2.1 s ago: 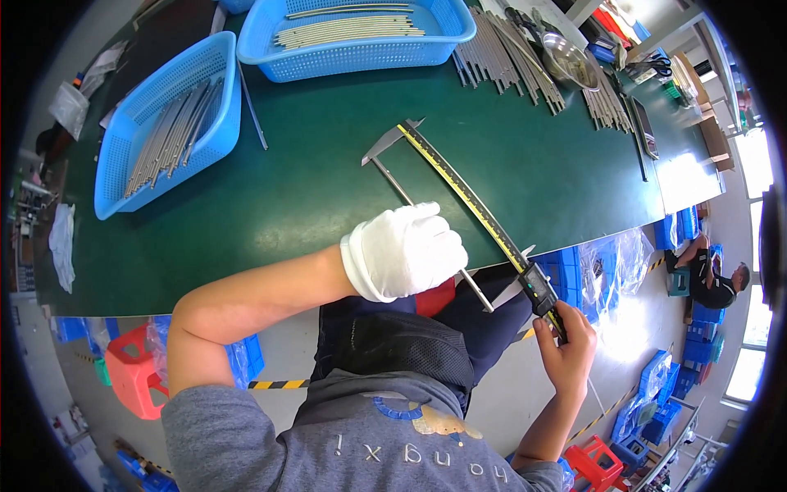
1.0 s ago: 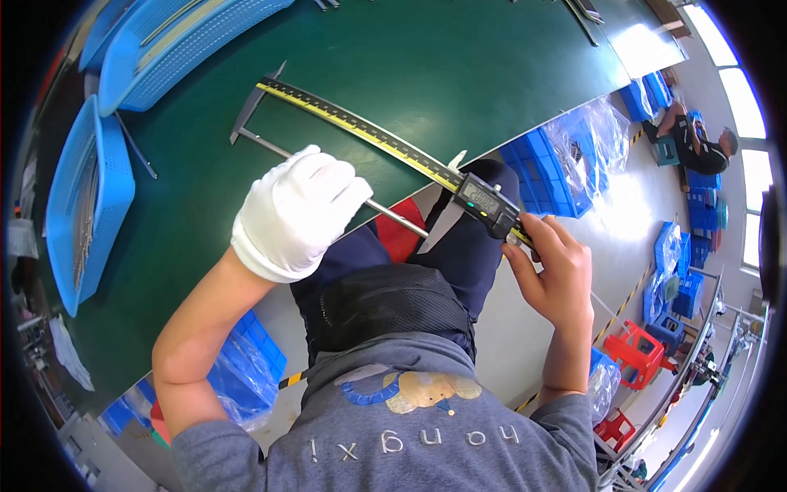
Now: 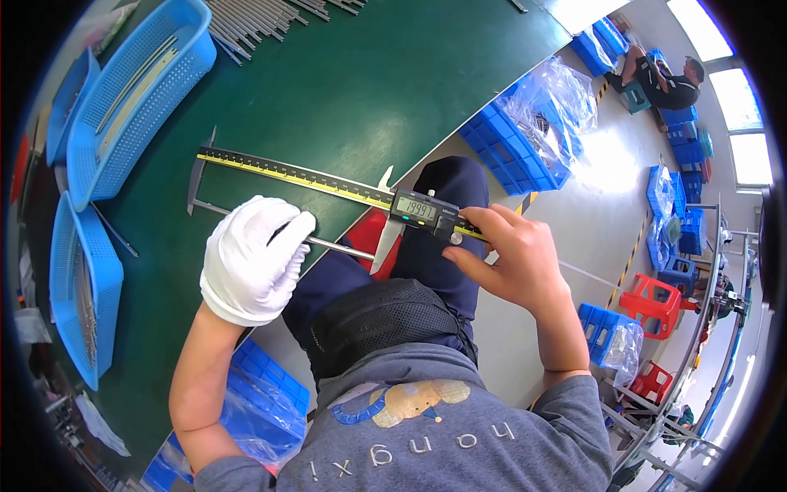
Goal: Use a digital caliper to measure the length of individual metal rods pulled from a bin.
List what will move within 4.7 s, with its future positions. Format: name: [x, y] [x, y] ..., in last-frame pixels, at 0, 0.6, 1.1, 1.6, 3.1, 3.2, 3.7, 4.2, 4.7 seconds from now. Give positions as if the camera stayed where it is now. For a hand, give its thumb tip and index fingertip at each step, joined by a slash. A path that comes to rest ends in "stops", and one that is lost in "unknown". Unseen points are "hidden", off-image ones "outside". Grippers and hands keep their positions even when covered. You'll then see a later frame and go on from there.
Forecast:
digital caliper: [330, 186] [352, 169] [351, 151] hidden [345, 156] [344, 157] [340, 158] [343, 155] [346, 155]
left hand: [295, 247]/[307, 225] [176, 107]/[184, 78] [93, 188]/[94, 196] [96, 255]/[96, 250] [286, 231]/[292, 217] [284, 231]/[291, 217] [279, 227]/[289, 204] [309, 228]/[311, 219] [307, 238]/[308, 230]
right hand: [447, 255]/[464, 218] [463, 233]/[473, 209] [472, 213]/[481, 188] unknown

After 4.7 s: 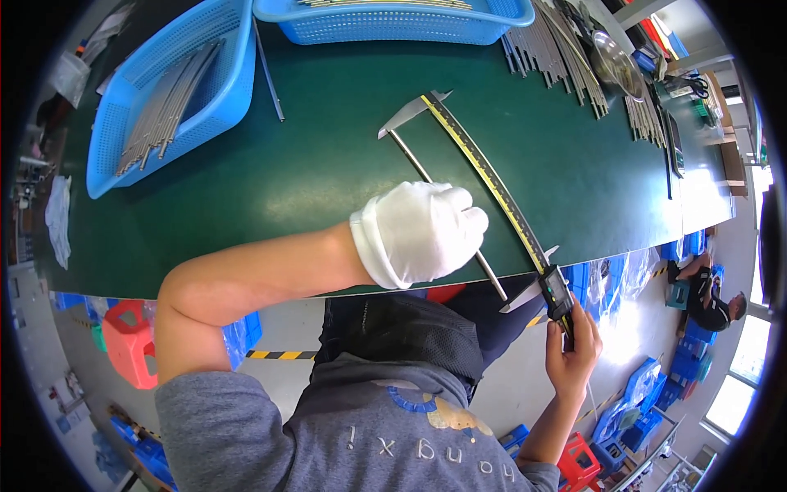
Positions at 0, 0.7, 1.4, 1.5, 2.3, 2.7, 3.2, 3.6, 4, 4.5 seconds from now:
digital caliper: [503, 199] [488, 201] [478, 210] [479, 212] [473, 209] [481, 206] [497, 201] [483, 202] [488, 205] [489, 197]
metal rod: [451, 214] [446, 213] [437, 217] [438, 216] [420, 245] [535, 84] hidden hidden hidden hidden
metal rod: hidden hidden hidden hidden hidden hidden hidden hidden [410, 92] [448, 217]
left hand: [452, 242]/[460, 238] [423, 228]/[462, 225] [422, 235]/[460, 227] [426, 247]/[464, 233] [425, 306]/[455, 297] [539, 121]/[545, 118] outside [201, 75]/[200, 66] [349, 96]/[391, 78] [440, 240]/[457, 233]
right hand: [555, 323]/[572, 292] [534, 322]/[559, 309] [519, 319]/[545, 313] [517, 319]/[545, 312] [517, 319]/[536, 307] [518, 310]/[537, 298] [536, 307]/[553, 298] [526, 307]/[545, 296] [529, 313]/[545, 302] [537, 316]/[556, 305]

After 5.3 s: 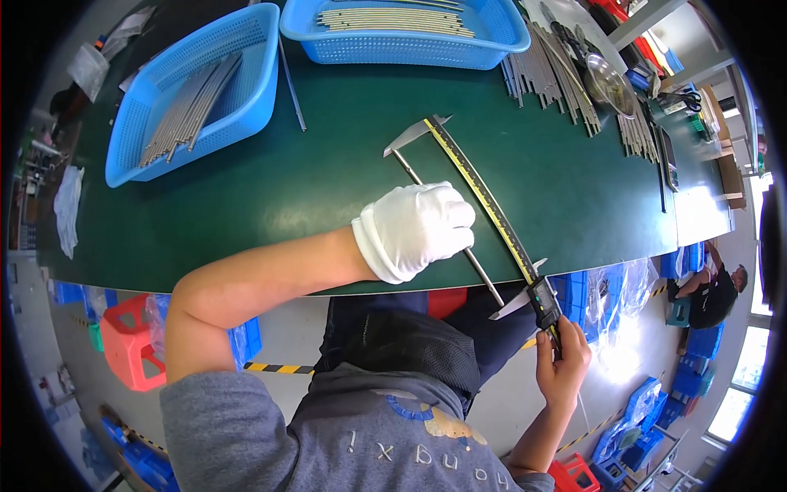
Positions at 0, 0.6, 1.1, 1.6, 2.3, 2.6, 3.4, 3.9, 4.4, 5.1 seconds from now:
digital caliper: [496, 218] [490, 222] [484, 218] [480, 226] [494, 219] [496, 217] [488, 221] [489, 219] stops
left hand: [447, 244]/[459, 241] [434, 235]/[451, 236] [431, 233]/[451, 233] [437, 278]/[472, 263] [458, 58]/[479, 52] [348, 24]/[341, 22] [316, 50]/[348, 32] [443, 254]/[461, 249] stops
right hand: [541, 333]/[556, 318] [537, 337]/[554, 321] [530, 333]/[551, 323] [521, 333]/[543, 320] [533, 326]/[548, 317] [537, 323]/[554, 314] [531, 327]/[548, 309] [535, 332]/[553, 316] [538, 335]/[554, 318] [541, 337]/[556, 318]

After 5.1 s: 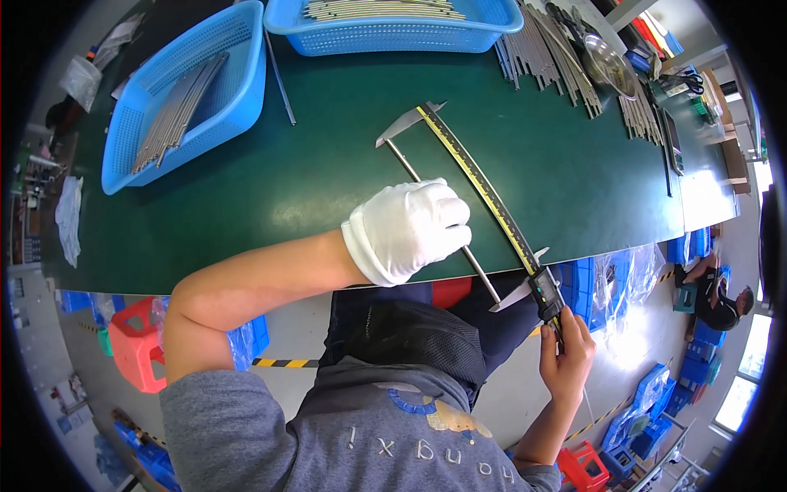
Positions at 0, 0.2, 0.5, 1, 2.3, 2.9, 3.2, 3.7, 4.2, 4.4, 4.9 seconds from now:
digital caliper: [494, 205] [494, 207] [492, 208] [485, 212] [477, 215] [487, 217] [480, 211] [472, 220] [473, 221] [463, 220] [472, 218]
metal rod: [445, 219] [445, 221] [442, 219] [440, 224] [433, 221] [443, 227] [435, 223] [434, 228] [421, 228] [459, 258] [523, 103]
left hand: [438, 244]/[459, 239] [440, 246]/[460, 240] [428, 237]/[454, 232] [415, 231]/[452, 231] [422, 249]/[453, 231] [429, 248]/[459, 246] [423, 240]/[452, 238] [426, 252]/[460, 231] [433, 291]/[457, 284] [456, 316]/[483, 309] [536, 150]/[537, 146]
right hand: [545, 327]/[560, 308] [545, 329]/[560, 310] [545, 329]/[562, 308] [535, 329]/[556, 316] [516, 327]/[542, 310] [535, 332]/[553, 318] [536, 327]/[553, 317] [518, 335]/[543, 312] [516, 325]/[538, 319] [510, 327]/[532, 319] [514, 321]/[533, 315]

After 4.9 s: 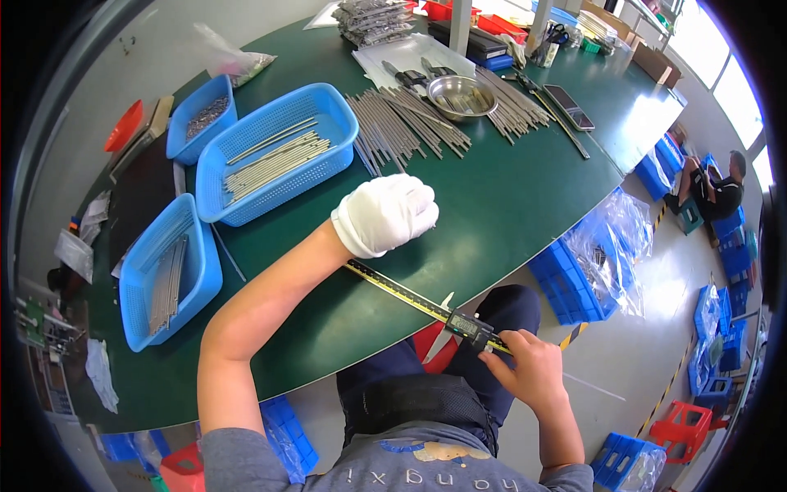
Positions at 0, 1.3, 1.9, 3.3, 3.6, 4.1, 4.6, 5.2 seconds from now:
digital caliper: [403, 294] [396, 298] [421, 277] [419, 273] [420, 279] [409, 286] [400, 291] [396, 290]
metal rod: hidden [159, 213] [376, 313] [366, 309] [364, 310] [358, 314] [352, 316] [353, 320]
left hand: [417, 217]/[414, 214] [157, 224]/[164, 219] [384, 340]/[397, 324] [382, 335]/[386, 323] [374, 332]/[383, 321] [362, 332]/[373, 322] [360, 339]/[376, 320] [398, 365]/[407, 353]
right hand: [481, 357]/[499, 343] [470, 354]/[486, 340] [503, 350]/[514, 329] [508, 352]/[515, 330] [507, 353]/[512, 329] [495, 358]/[509, 336] [485, 359]/[505, 345] [480, 359]/[501, 342]

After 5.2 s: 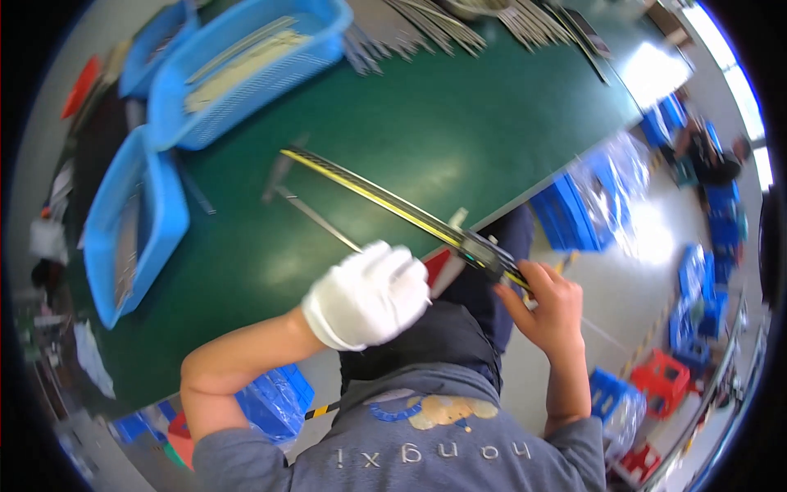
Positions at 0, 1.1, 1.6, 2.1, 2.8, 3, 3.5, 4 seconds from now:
digital caliper: [398, 208] [419, 194] [419, 195] [419, 195] [416, 194] [418, 196] [412, 204] [397, 211]
metal rod: hidden hidden hidden [373, 235] [365, 233] [365, 237] [355, 239] [346, 246]
left hand: [406, 298]/[418, 284] [156, 186]/[150, 180] [230, 170]/[240, 141] [392, 270]/[404, 249] [390, 267]/[394, 255] [388, 267]/[395, 258] [366, 268]/[384, 253] [354, 275]/[376, 254]
right hand: [494, 290]/[516, 272] [508, 271]/[525, 257] [511, 275]/[529, 259] [513, 280]/[530, 263] [518, 282]/[529, 264] [521, 282]/[531, 264] [516, 285]/[525, 265] [501, 289]/[520, 276]

